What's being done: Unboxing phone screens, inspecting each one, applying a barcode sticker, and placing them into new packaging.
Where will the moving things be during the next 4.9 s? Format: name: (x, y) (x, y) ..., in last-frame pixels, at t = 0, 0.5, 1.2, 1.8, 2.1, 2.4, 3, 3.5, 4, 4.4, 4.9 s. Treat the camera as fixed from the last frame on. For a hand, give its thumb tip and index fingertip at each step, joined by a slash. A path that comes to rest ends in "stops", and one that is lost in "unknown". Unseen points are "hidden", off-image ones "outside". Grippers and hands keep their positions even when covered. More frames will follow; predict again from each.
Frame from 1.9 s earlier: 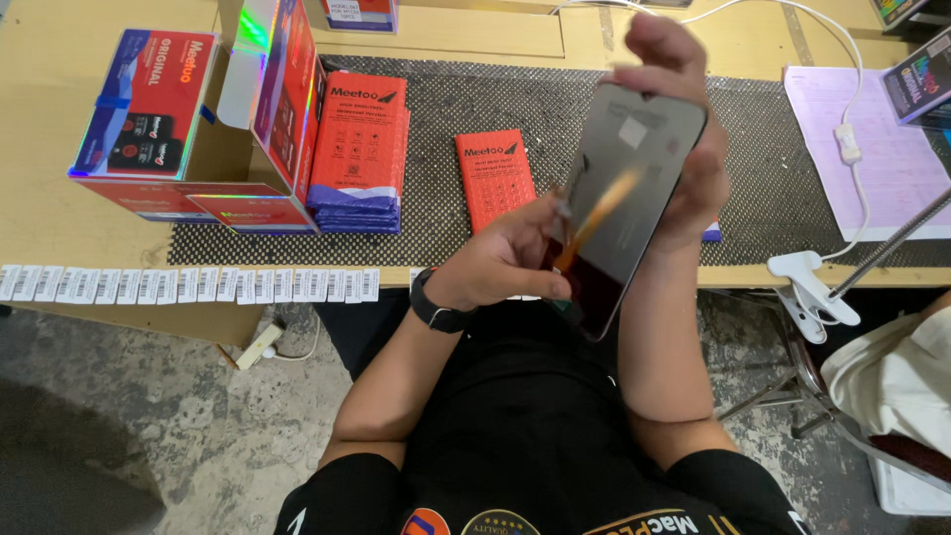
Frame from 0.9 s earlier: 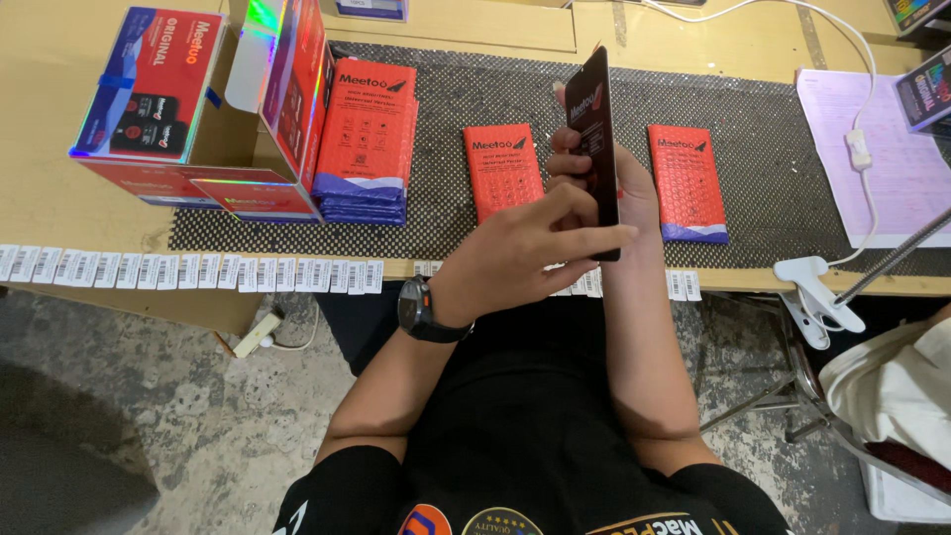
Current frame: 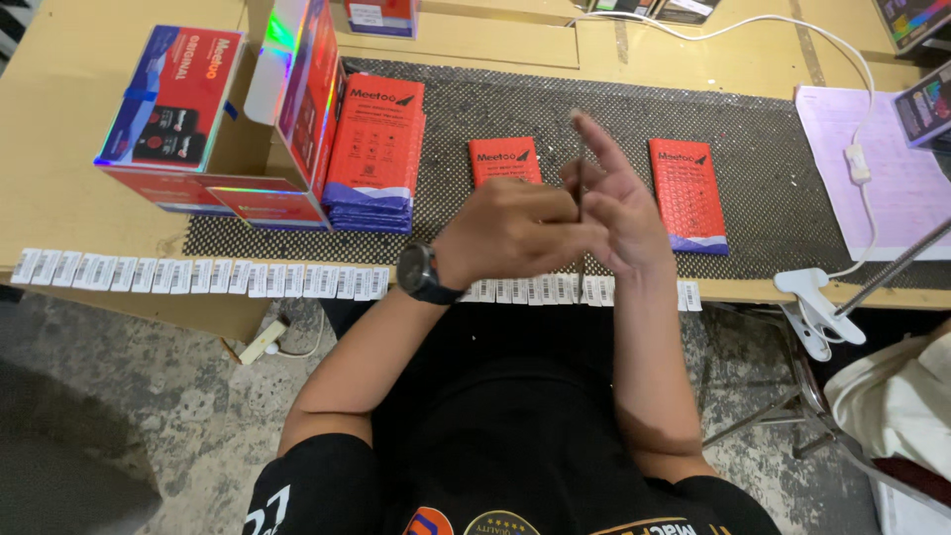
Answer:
phone screen with protective film and flex cable: (580, 215) (551, 246) (610, 188) (588, 145) (596, 136) (549, 112) (576, 196) (572, 203) (559, 201) (551, 211) (553, 214)
left hand: (587, 236)/(584, 240) (549, 175)/(558, 155) (548, 231)/(560, 230) (529, 206)/(529, 201) (562, 220)/(557, 208) (524, 193)/(517, 183) (503, 246)/(507, 215) (493, 248)/(495, 209) (469, 239)/(472, 196) (458, 255)/(461, 210) (459, 252)/(464, 210)
right hand: (580, 201)/(582, 118) (553, 233)/(560, 134) (650, 154)/(626, 117) (690, 137)/(695, 133) (613, 144)/(611, 151) (592, 302)/(596, 292) (684, 287)/(680, 282) (672, 300)/(670, 293) (655, 303)/(659, 295) (651, 310)/(652, 300) (648, 316)/(652, 307)

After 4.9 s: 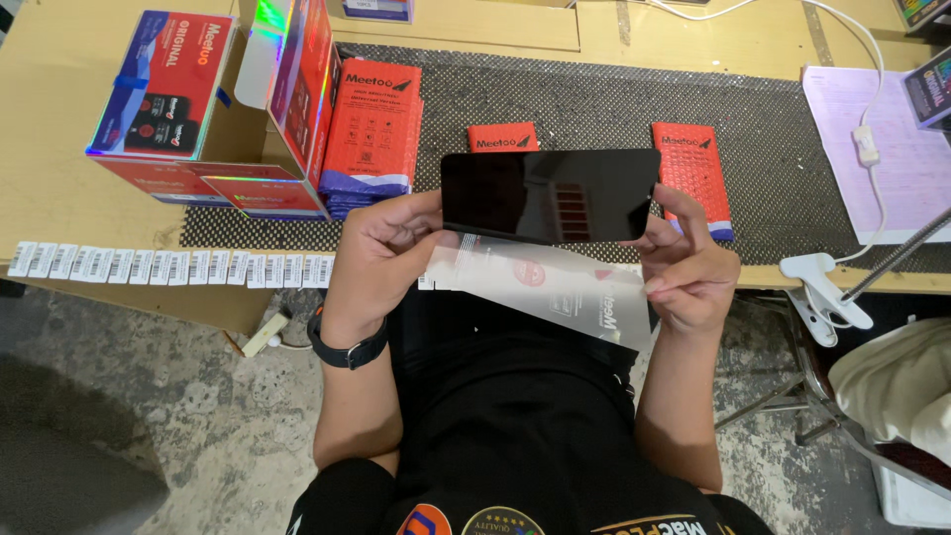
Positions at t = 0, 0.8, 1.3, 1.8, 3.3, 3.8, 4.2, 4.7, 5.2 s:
phone screen with protective film and flex cable: (550, 196) (553, 196) (544, 198) (547, 215) (572, 272) (574, 257) (570, 251) (582, 160) (625, 165)
left hand: (454, 237)/(459, 193) (457, 230)/(464, 189) (449, 222)/(458, 186) (445, 226)/(458, 194) (504, 239)/(507, 263) (497, 229)/(487, 258) (494, 221)/(472, 256) (535, 220)/(538, 195) (552, 238)/(548, 211)
right hand: (648, 300)/(652, 291) (658, 274)/(661, 264) (650, 243)/(666, 210) (645, 271)/(654, 252) (709, 219)/(710, 218) (678, 296)/(687, 293) (685, 289)/(695, 285) (532, 320)/(531, 218) (746, 208)/(673, 169)

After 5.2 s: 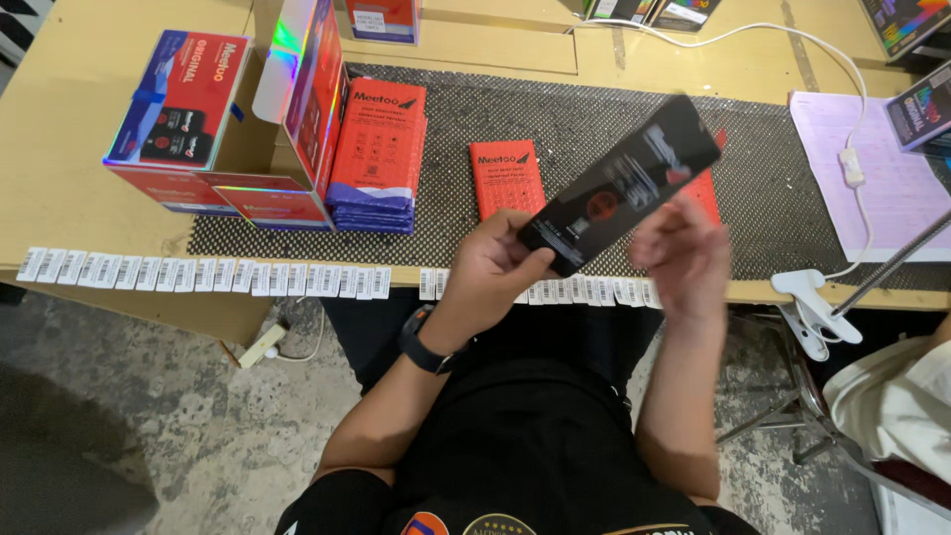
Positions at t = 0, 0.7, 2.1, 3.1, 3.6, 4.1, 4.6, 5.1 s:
phone screen with protective film and flex cable: (620, 186) (576, 200) (533, 188) (567, 216) (565, 207) (572, 211) (550, 198) (592, 205)
white barcode sticker: hidden hidden hidden (575, 228) (568, 212) (567, 219) (547, 205) hidden
left hand: (550, 254)/(546, 229) (566, 279)/(545, 249) (530, 280)/(551, 193) (535, 307)/(551, 241) (539, 301)/(557, 240) (552, 300)/(571, 232) (542, 270)/(566, 207) (571, 273)/(580, 190)
right hand: (735, 228)/(666, 190) (581, 248)/(579, 247) (727, 334)/(701, 331) (562, 237)/(590, 222) (554, 216)/(591, 204) (585, 195)/(679, 139) (588, 273)/(636, 231) (583, 284)/(580, 245)

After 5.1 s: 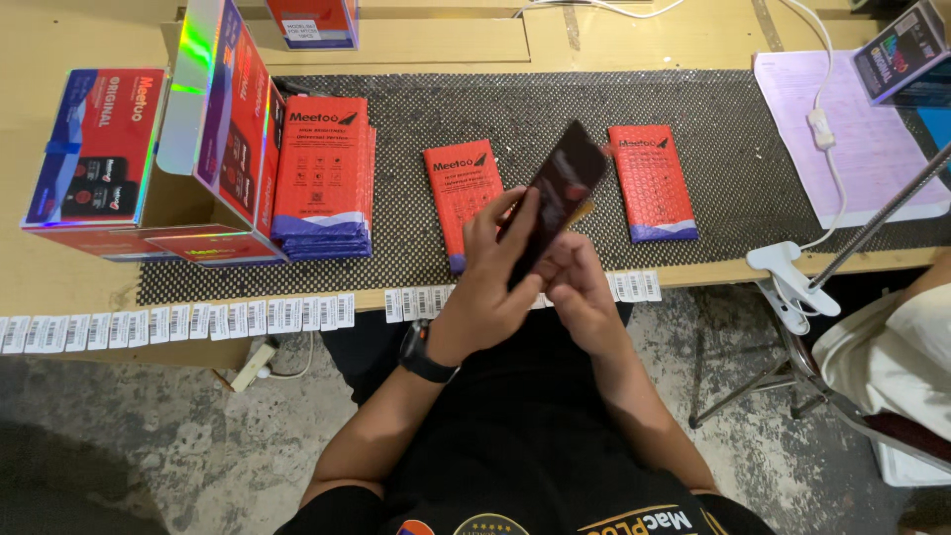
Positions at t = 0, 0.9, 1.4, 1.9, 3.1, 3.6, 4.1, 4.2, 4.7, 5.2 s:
phone screen with protective film and flex cable: (553, 205) (704, 218) (711, 224) (605, 254) hidden hidden hidden hidden (596, 278) (649, 227)
red Meetoo bubble pouch: (467, 201) (483, 236) (503, 266) (563, 276) (666, 170) (652, 173) stops
red Meetoo bubble pouch: (322, 166) (322, 166) (322, 166) (322, 166) (322, 166) (415, 231) (494, 276) (490, 278) (503, 288) (464, 242)
phone screen with protective film and flex cable: hidden hidden hidden hidden hidden hidden hidden hidden (596, 278) (649, 227)
left hand: (538, 277)/(537, 193) (498, 284)/(507, 225) (534, 303)/(537, 213) (578, 318)/(554, 209) (380, 256)/(344, 203) (394, 273)/(391, 252) (475, 324)/(450, 245) (475, 326)/(446, 253) (476, 333)/(465, 279) (454, 297)/(430, 277)
right hand: (553, 287)/(547, 246) (674, 256)/(680, 235) (681, 267)/(689, 242) (590, 299)/(586, 251) (636, 210)/(676, 169) (621, 229)/(653, 183) (595, 259)/(591, 253) (585, 256)/(579, 250) (590, 283)/(573, 273) (701, 245)/(712, 266)

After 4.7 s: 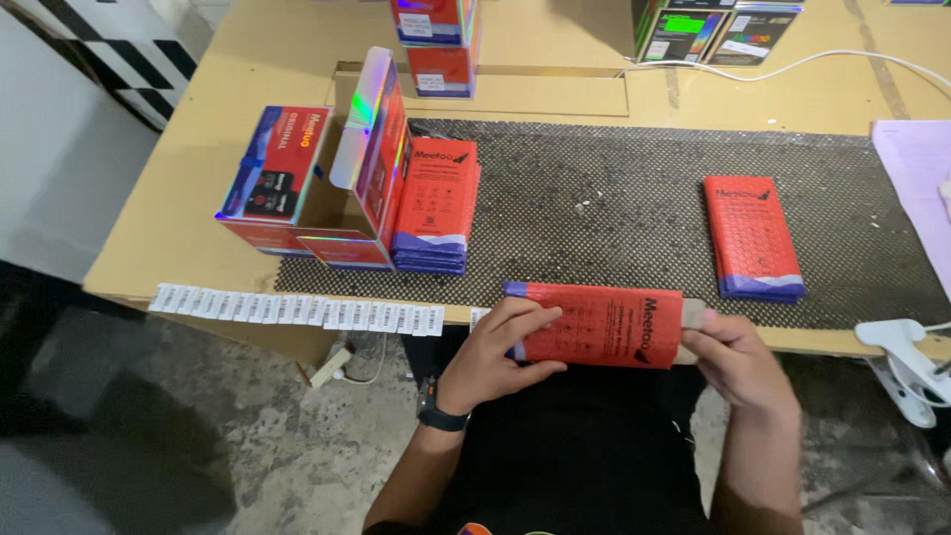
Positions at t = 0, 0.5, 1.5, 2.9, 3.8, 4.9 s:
phone screen with protective film and flex cable: (687, 333) (750, 291) (665, 364) (563, 214) (587, 224) (578, 216)
red Meetoo bubble pouch: (594, 324) (568, 277) (561, 225) stops
phone screen with protective film and flex cable: (687, 333) (750, 291) (665, 364) (563, 214) (587, 224) (578, 216)
left hand: (561, 364)/(558, 311) (544, 327)/(526, 305) (579, 310)/(633, 318) (586, 290)/(613, 215) (589, 259)/(586, 218) (586, 279)/(568, 216)
right hand: (679, 337)/(662, 324) (810, 317)/(822, 340) (733, 333)/(727, 344) (575, 323)/(581, 334) (574, 315)/(577, 330) (588, 307)/(592, 345)

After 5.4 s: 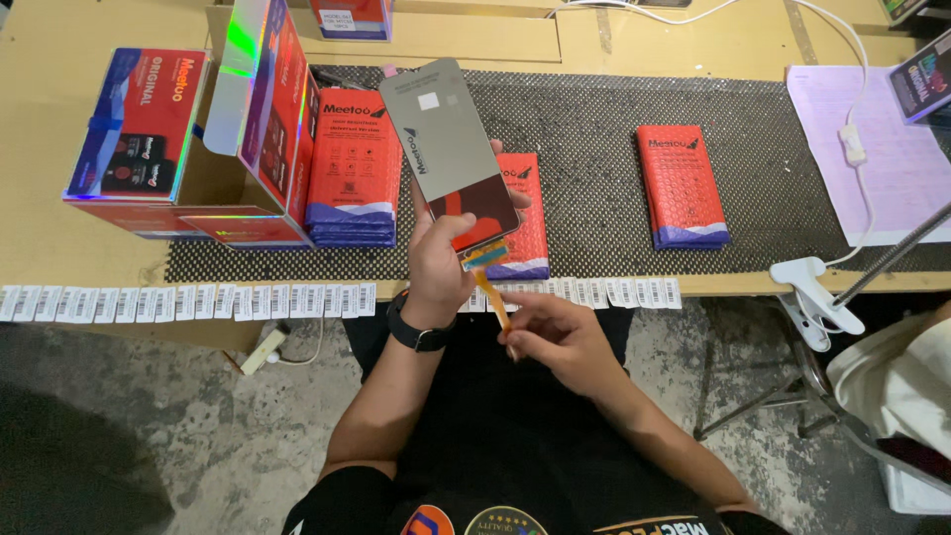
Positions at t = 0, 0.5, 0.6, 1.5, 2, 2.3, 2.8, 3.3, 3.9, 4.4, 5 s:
phone screen with protective film and flex cable: (449, 156) (509, 169) (523, 169) (523, 171) (522, 165) (536, 193) (579, 262) (602, 246) (574, 201) (572, 216) (538, 297)
phone screen with protective film and flex cable: (449, 156) (509, 169) (523, 169) (523, 171) (522, 165) (536, 193) (579, 262) (602, 246) (574, 201) (572, 216) (538, 297)
left hand: (471, 216)/(445, 147) (507, 242)/(505, 166) (515, 265)/(518, 170) (521, 257)/(508, 199) (541, 250)/(516, 177) (549, 286)/(564, 210) (562, 334)/(589, 295) (568, 316)/(588, 272) (576, 311)/(565, 198) (589, 331)/(603, 318) (544, 278)/(548, 261)
right hand: (508, 338)/(504, 294) (531, 313)/(537, 264) (532, 303)/(537, 258) (521, 268)/(565, 185) (535, 270)/(561, 220) (555, 329)/(550, 308) (605, 250)/(597, 183) (646, 234)/(630, 144) (578, 189)/(594, 137) (576, 207)/(560, 166) (546, 288)/(518, 198)

